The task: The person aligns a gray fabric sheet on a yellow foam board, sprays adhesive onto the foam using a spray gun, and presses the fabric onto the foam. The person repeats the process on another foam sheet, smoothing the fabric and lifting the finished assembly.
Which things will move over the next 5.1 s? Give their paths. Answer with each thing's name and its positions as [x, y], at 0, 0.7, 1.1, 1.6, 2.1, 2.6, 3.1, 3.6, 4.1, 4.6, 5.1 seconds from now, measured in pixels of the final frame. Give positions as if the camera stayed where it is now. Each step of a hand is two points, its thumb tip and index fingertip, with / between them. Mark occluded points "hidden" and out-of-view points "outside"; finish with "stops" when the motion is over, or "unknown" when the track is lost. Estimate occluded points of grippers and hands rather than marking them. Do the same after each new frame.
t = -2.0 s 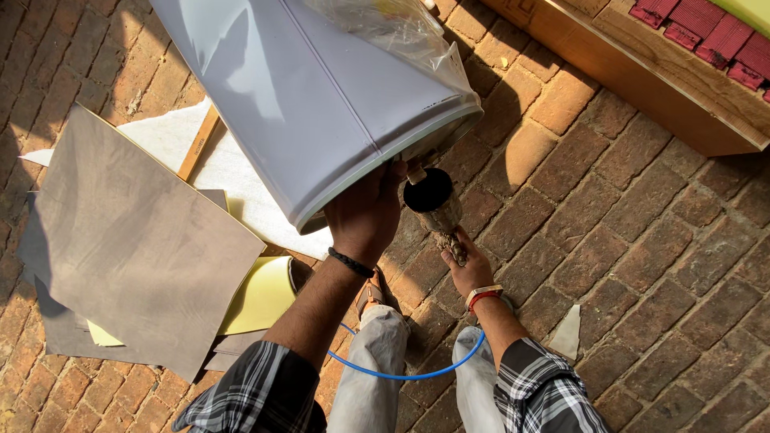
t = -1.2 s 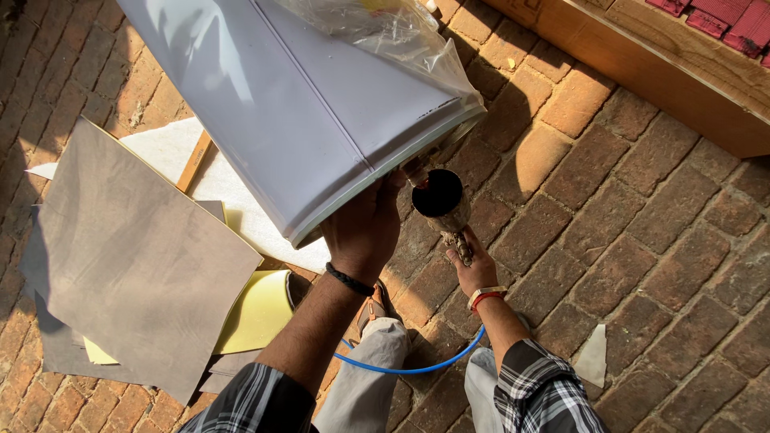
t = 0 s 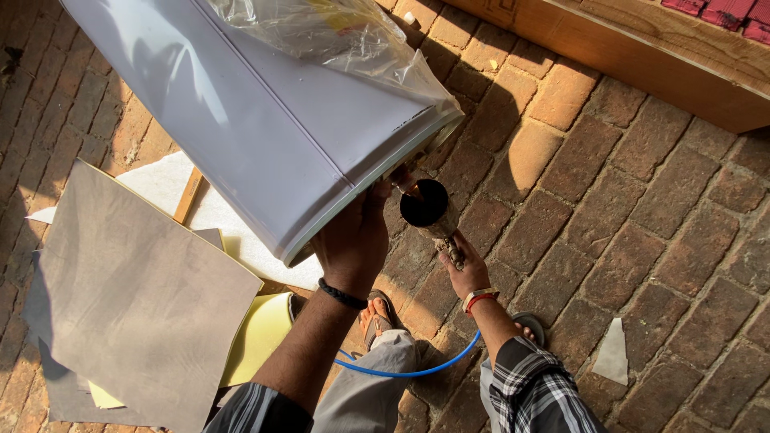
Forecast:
large white metal can: [274, 108] [261, 98] [259, 92] [241, 83] [178, 26] outside outside [90, 207] [337, 211] [442, 181] [429, 188]
glue-crusted spray gun: [437, 225] [436, 221] [437, 221] [432, 225] [420, 224] [401, 188] [455, 180] [571, 248] [641, 299] [682, 314] [699, 279]
blue air hose: [409, 374] [411, 374] [410, 374] [397, 378] [365, 395] [334, 407] [336, 418] outside outside outside outside
left hand: [385, 183]/[384, 185] [387, 185]/[387, 191] [387, 186]/[387, 189] [365, 176]/[363, 179] [284, 130]/[299, 146] outside/[125, 17] outside [22, 193]/[50, 223] [296, 195]/[303, 206] [413, 181]/[418, 184] [421, 210]/[419, 218]
right hand: [432, 245]/[448, 214] [435, 244]/[450, 212] [434, 245]/[449, 210] [428, 243]/[444, 208] [416, 252]/[434, 214] [392, 235]/[414, 191] [424, 240]/[451, 195] [522, 308]/[555, 276] [590, 353]/[627, 331] [626, 360]/[656, 339] [639, 328]/[666, 302]

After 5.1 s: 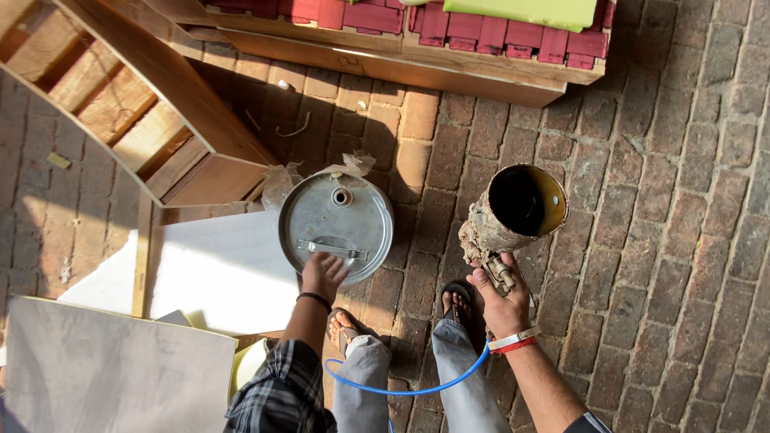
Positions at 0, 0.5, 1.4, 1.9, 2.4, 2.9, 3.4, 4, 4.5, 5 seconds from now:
glue-crusted spray gun: [502, 230] [382, 199] hidden outside outside outside outside outside outside outside
blue air hose: [404, 393] outside outside outside outside outside outside outside outside outside
left hand: [328, 241]/[332, 244] [306, 426]/[314, 404] outside outside outside outside outside outside outside outside
right hand: [479, 271]/[492, 249] [395, 278]/[391, 223] outside outside outside outside outside outside outside outside

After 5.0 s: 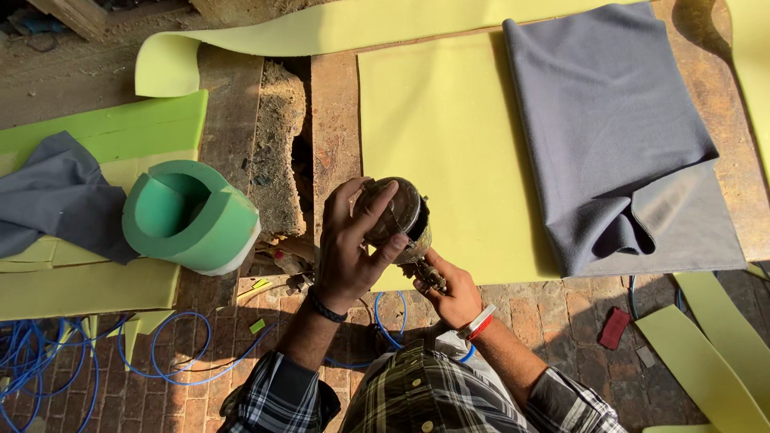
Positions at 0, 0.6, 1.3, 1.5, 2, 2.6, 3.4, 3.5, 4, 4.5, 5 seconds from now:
glue-crusted spray gun: [413, 247] [364, 268] [349, 288] [364, 284] [422, 244] [457, 218] [445, 213] [458, 159] [538, 50] [531, 65] [547, 45]
round metal spray gun lid: [390, 209] [270, 273] [247, 307] [282, 294] [405, 225] [458, 185] [439, 173] [465, 104] outside outside outside
blue air hose: [385, 331] [345, 361] [330, 366] [343, 359] [396, 332] [424, 324] [416, 352] [445, 351] [426, 324] [428, 303] [450, 300]
left hand: [408, 238]/[391, 184] [309, 296]/[290, 231] [290, 326]/[276, 262] [316, 318]/[310, 252] [435, 171]/[393, 106] [472, 216]/[418, 139] [410, 202]/[373, 139] [399, 226]/[378, 190] [395, 330]/[384, 337] [409, 302]/[396, 307] [428, 302]/[415, 306]
right hand: [417, 283]/[419, 245] [369, 304]/[373, 266] [356, 325]/[360, 282] [373, 320]/[376, 275] [436, 286]/[435, 249] [471, 262]/[466, 219] [456, 263]/[461, 222] [457, 221]/[466, 176] [516, 121]/[523, 80] [520, 130]/[521, 94] [531, 104]/[536, 76]

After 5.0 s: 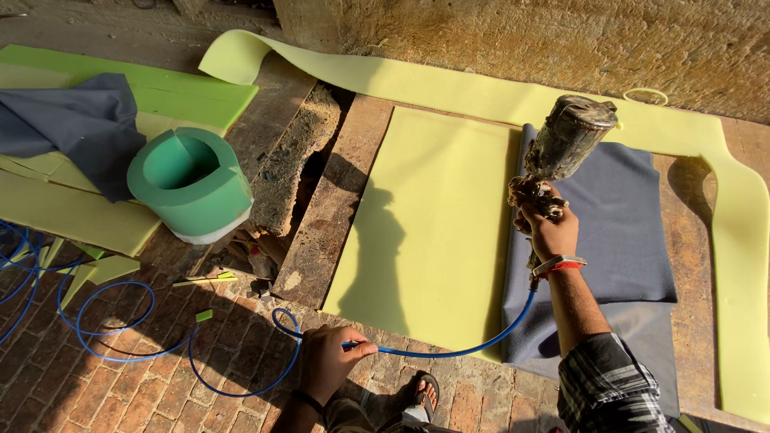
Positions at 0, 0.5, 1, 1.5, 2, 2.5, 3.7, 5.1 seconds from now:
glue-crusted spray gun: [551, 161] [590, 132] [538, 115] [463, 150] [423, 268] [497, 381] [617, 184] [600, 258]
round metal spray gun lid: [587, 112] [629, 85] [570, 68] [482, 106] [434, 227] [520, 344] [666, 142] [653, 219]
blue air hose: [397, 352] [415, 316] [395, 305] [352, 351] outside outside [484, 384] outside
left hand: [376, 346]/[363, 347] [397, 331]/[386, 328] [370, 329]/[363, 322] [335, 369]/[325, 361] [304, 432]/[293, 406] outside [414, 386]/[402, 370] [379, 402]/[368, 376]
right hand: [525, 204]/[536, 183] [553, 173]/[568, 159] [509, 160]/[518, 146] [452, 196]/[460, 175] [427, 309]/[440, 279] [493, 413]/[502, 382] [563, 223]/[573, 203] [550, 284]/[558, 264]

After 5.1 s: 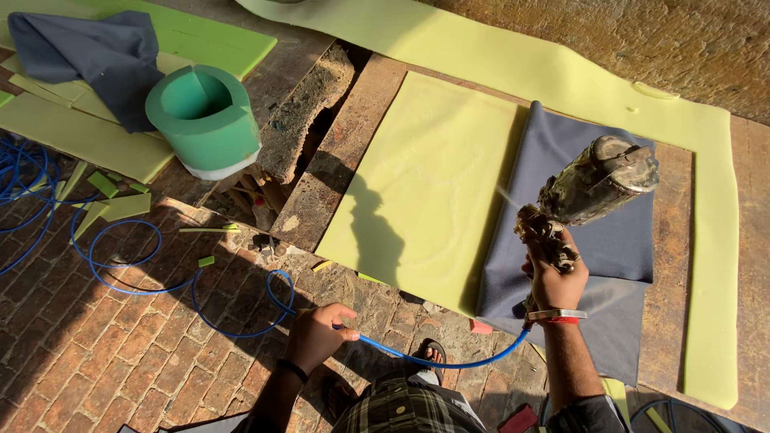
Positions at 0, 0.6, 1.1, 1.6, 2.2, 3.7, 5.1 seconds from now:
glue-crusted spray gun: [575, 202] [500, 214] [438, 212] [328, 129] [306, 123] [297, 135] [297, 135]
round metal spray gun lid: [626, 164] [521, 172] [454, 174] [331, 93] [298, 94] [292, 122] [292, 122]
blue air hose: [379, 346] [380, 336] [301, 319] [258, 253] [270, 232] [160, 280] [160, 280]
gray fabric sheet: [584, 247] [584, 247] [584, 247] [584, 247] hidden [558, 248] [514, 238]
left hand: [361, 334]/[354, 311] [365, 328]/[358, 309] [291, 306]/[293, 290] [220, 290]/[220, 275] [192, 323]/[191, 319] [517, 320]/[515, 311] [376, 239]/[376, 229]
right hand: [531, 238]/[542, 222] [486, 263]/[494, 241] [423, 259]/[445, 245] [320, 166]/[342, 158] [303, 158]/[328, 149] [564, 331]/[568, 329] [588, 128]/[571, 130]

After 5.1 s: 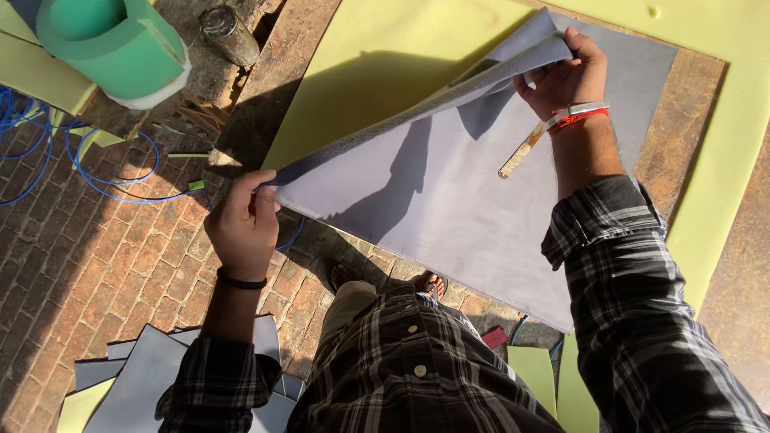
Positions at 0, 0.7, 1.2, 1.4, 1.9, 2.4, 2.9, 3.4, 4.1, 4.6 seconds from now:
gray fabric sheet: [481, 174] [437, 162] [446, 166] [461, 172] [464, 177] [471, 192] [480, 188] [478, 164] [472, 156] [475, 189]
left hand: [270, 184]/[268, 172] [260, 195]/[258, 199] [312, 191]/[310, 181] [414, 235]/[429, 200] [327, 171]/[310, 137] [409, 142]/[404, 123] [402, 83]/[394, 80] [419, 65]/[423, 27] [399, 14]/outside [399, 13]/outside
right hand: [574, 25]/[552, 28] outside [339, 15]/[363, 26] [350, 37]/[371, 55] [344, 82]/[355, 102] [297, 101]/[305, 101] [395, 139]/[417, 118] [429, 42]/[449, 23] [386, 84]/[394, 51] [465, 55]/[502, 41]

